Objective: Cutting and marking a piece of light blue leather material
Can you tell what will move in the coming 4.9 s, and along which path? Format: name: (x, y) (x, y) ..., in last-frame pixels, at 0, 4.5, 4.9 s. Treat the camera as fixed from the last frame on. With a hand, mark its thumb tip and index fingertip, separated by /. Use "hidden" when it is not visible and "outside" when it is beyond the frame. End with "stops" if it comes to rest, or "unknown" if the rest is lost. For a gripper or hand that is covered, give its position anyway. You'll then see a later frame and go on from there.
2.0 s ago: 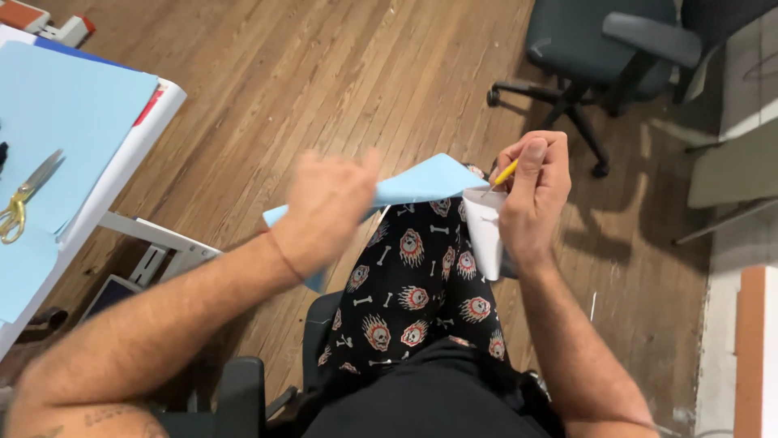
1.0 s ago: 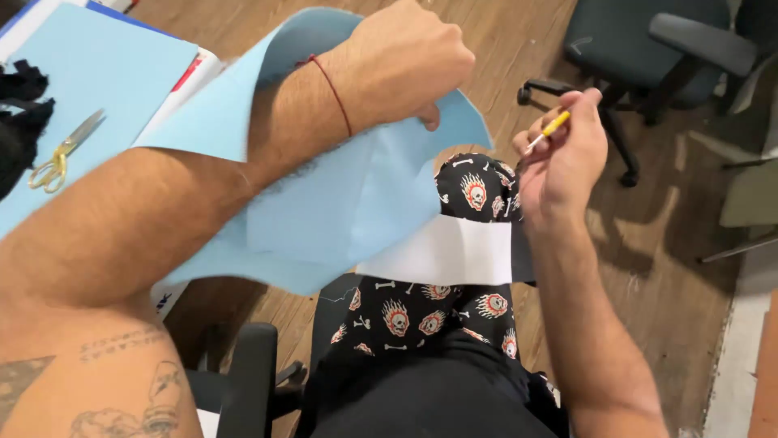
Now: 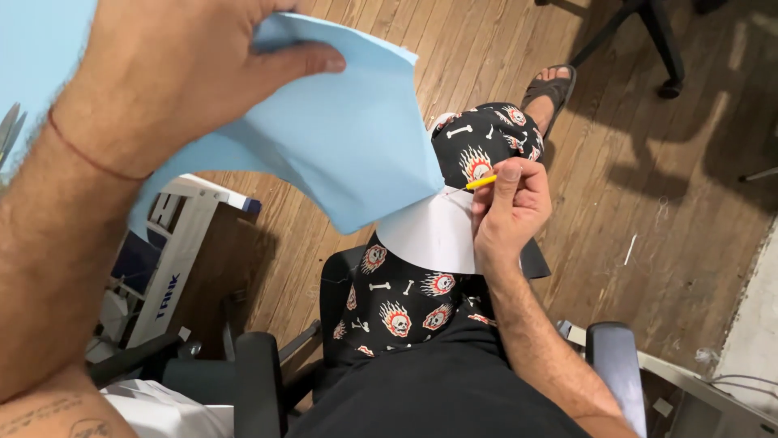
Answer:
light blue leather piece: (334, 134) (260, 121) (320, 185)
yellow seam ripper: (481, 183) (414, 150) (461, 136)
white fabric strip: (432, 235) (407, 228) (438, 211)
left hand: (333, 64)/(273, 47) (208, 11)/outside (324, 275)/(271, 122)
right hand: (514, 167)/(499, 176) (433, 131)/(425, 138) (488, 116)/(474, 126)

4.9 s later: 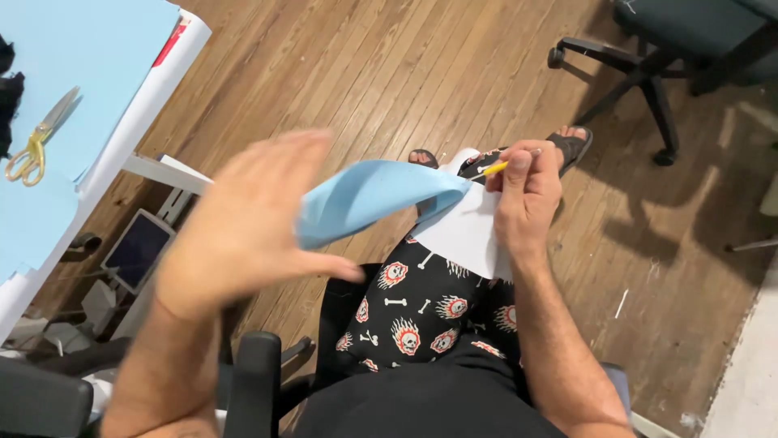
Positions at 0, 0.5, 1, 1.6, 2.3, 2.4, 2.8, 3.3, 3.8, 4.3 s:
light blue leather piece: (371, 195) (389, 165) (347, 229) (364, 184) (353, 243) (341, 230) (312, 237) (310, 244) (307, 231) (284, 216)
yellow seam ripper: (494, 169) (508, 180) (491, 189) (480, 200) (482, 189) (480, 189) (498, 177) (461, 182) (457, 189) (443, 195)
white fabric strip: (464, 234) (471, 242) (474, 241) (465, 244) (458, 239) (455, 239) (464, 231) (445, 248) (443, 250) (435, 247)
left hand: (366, 276)/(334, 135) (466, 216)/(461, 189) (457, 214)/(449, 198) (464, 204)/(438, 200) (447, 194)/(434, 185) (447, 196)/(434, 187) (435, 183)/(423, 175) (431, 194)/(419, 186) (430, 198)/(415, 189) (404, 184)/(393, 175)
right hand: (522, 154)/(505, 162) (539, 164)/(518, 168) (518, 171)/(499, 176) (497, 188)/(495, 197) (500, 182)/(490, 179) (497, 181)/(487, 178) (526, 162)/(500, 165) (482, 154)/(467, 172) (478, 157)/(461, 178) (458, 175)/(446, 187)

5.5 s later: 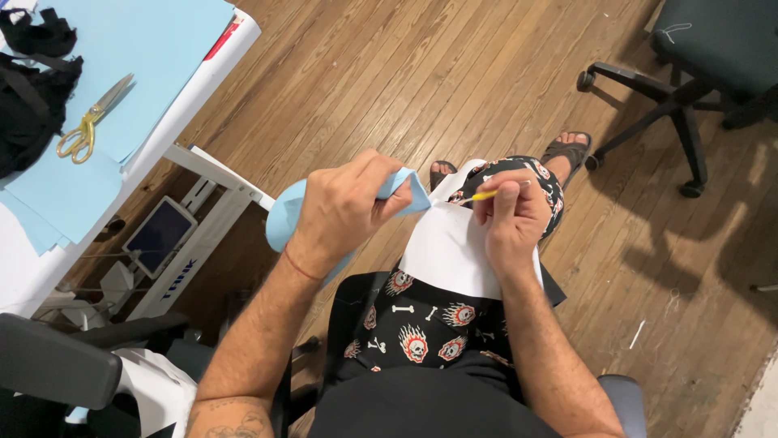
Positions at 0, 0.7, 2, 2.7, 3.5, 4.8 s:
light blue leather piece: (298, 213) (293, 200) (348, 228) (357, 224) (383, 221) (363, 221)
yellow seam ripper: (483, 196) hidden (491, 200) (488, 205) (507, 194) (506, 199)
white fabric strip: (450, 252) (444, 254) (481, 255) stops
left hand: (408, 177)/(399, 175) (421, 191)/(411, 178) (451, 219)/(457, 208) (451, 222)/(456, 208) (438, 210)/(438, 198) (462, 211)/(458, 209)
right hand: (510, 183)/(482, 187) (448, 195)/(448, 193) (512, 170)/(496, 188) (513, 176)/(493, 196) (536, 171)/(510, 186) (532, 175)/(509, 190)

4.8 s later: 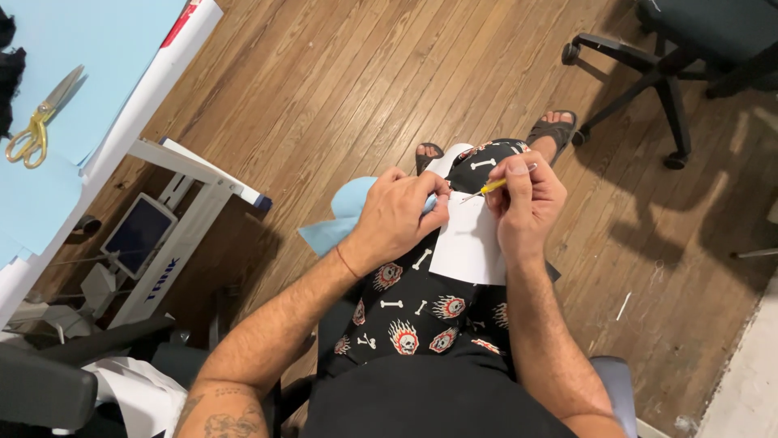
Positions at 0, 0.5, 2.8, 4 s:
light blue leather piece: (344, 215) (356, 215) (322, 105) (635, 362)
white fabric strip: (468, 243) (465, 240) (528, 257) outside
left hand: (447, 200)/(443, 198) (360, 163)/(350, 162) outside outside
right hand: (518, 160)/(495, 176) (517, 158)/(494, 175) (586, 208)/(581, 218) outside

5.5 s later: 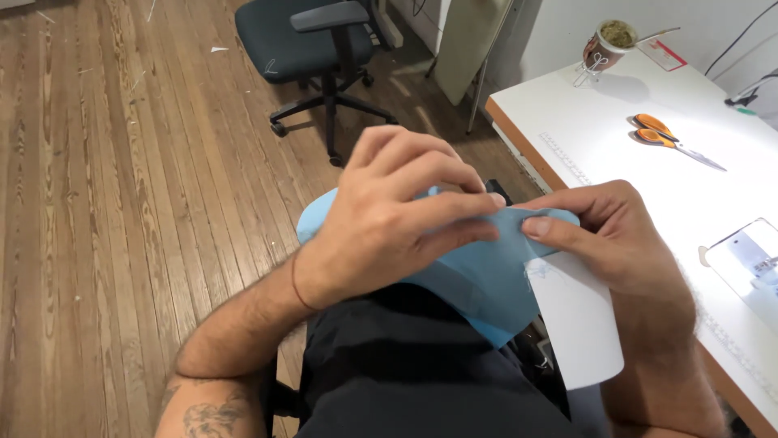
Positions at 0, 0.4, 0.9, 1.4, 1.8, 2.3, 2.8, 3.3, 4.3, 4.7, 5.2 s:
light blue leather piece: (474, 274) (464, 266) (449, 257) (441, 258) (438, 259) (436, 258) (412, 168) (376, 202) (309, 212) (296, 211) (286, 228)
white fabric strip: (575, 316) (563, 322) (566, 314) (566, 322) (561, 320) (560, 306) (543, 206) (464, 276) (404, 295) stops
left hand: (499, 224)/(495, 202) (462, 192)/(462, 194) (422, 210)/(417, 163) (401, 152)/(397, 155) (450, 275)/(457, 223) (402, 166)/(406, 182) (335, 176)/(336, 173) (327, 248)/(329, 249) (338, 259)/(324, 251) (318, 258)/(316, 255) (230, 291)/(229, 295)
right hand: (525, 226)/(504, 214) (515, 226)/(498, 212) (523, 223)/(501, 209) (522, 233)/(502, 218) (514, 234)/(502, 220) (520, 221)/(513, 204) (568, 157)/(562, 165) (456, 238)/(461, 227) (344, 242)/(352, 246) (331, 247)/(341, 248) (328, 249)/(337, 251)

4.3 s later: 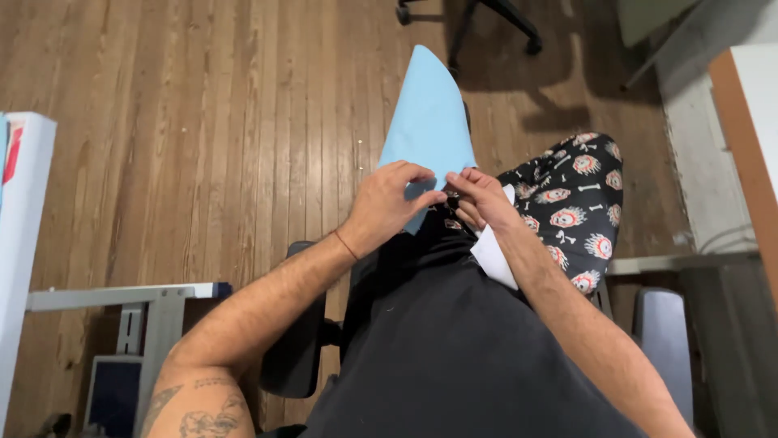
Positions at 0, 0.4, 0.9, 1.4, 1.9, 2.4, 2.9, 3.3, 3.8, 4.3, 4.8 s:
light blue leather piece: (428, 128) (415, 122) (395, 136) (393, 127) (394, 145) (386, 138) (389, 149) (385, 141) stops
left hand: (443, 195)/(431, 180) (422, 186)/(420, 181) (320, 182)/(317, 186) (409, 209)/(405, 207) (366, 190)/(361, 196) (403, 219)/(399, 216) (339, 194)/(339, 198) (400, 228)/(397, 225) (404, 224)/(394, 234) (392, 223)/(389, 220) (402, 221)/(391, 221)
right hand: (451, 175)/(458, 182) (436, 176)/(446, 181) (431, 177)/(439, 182) (420, 191)/(425, 193) (415, 200)/(420, 201) stops

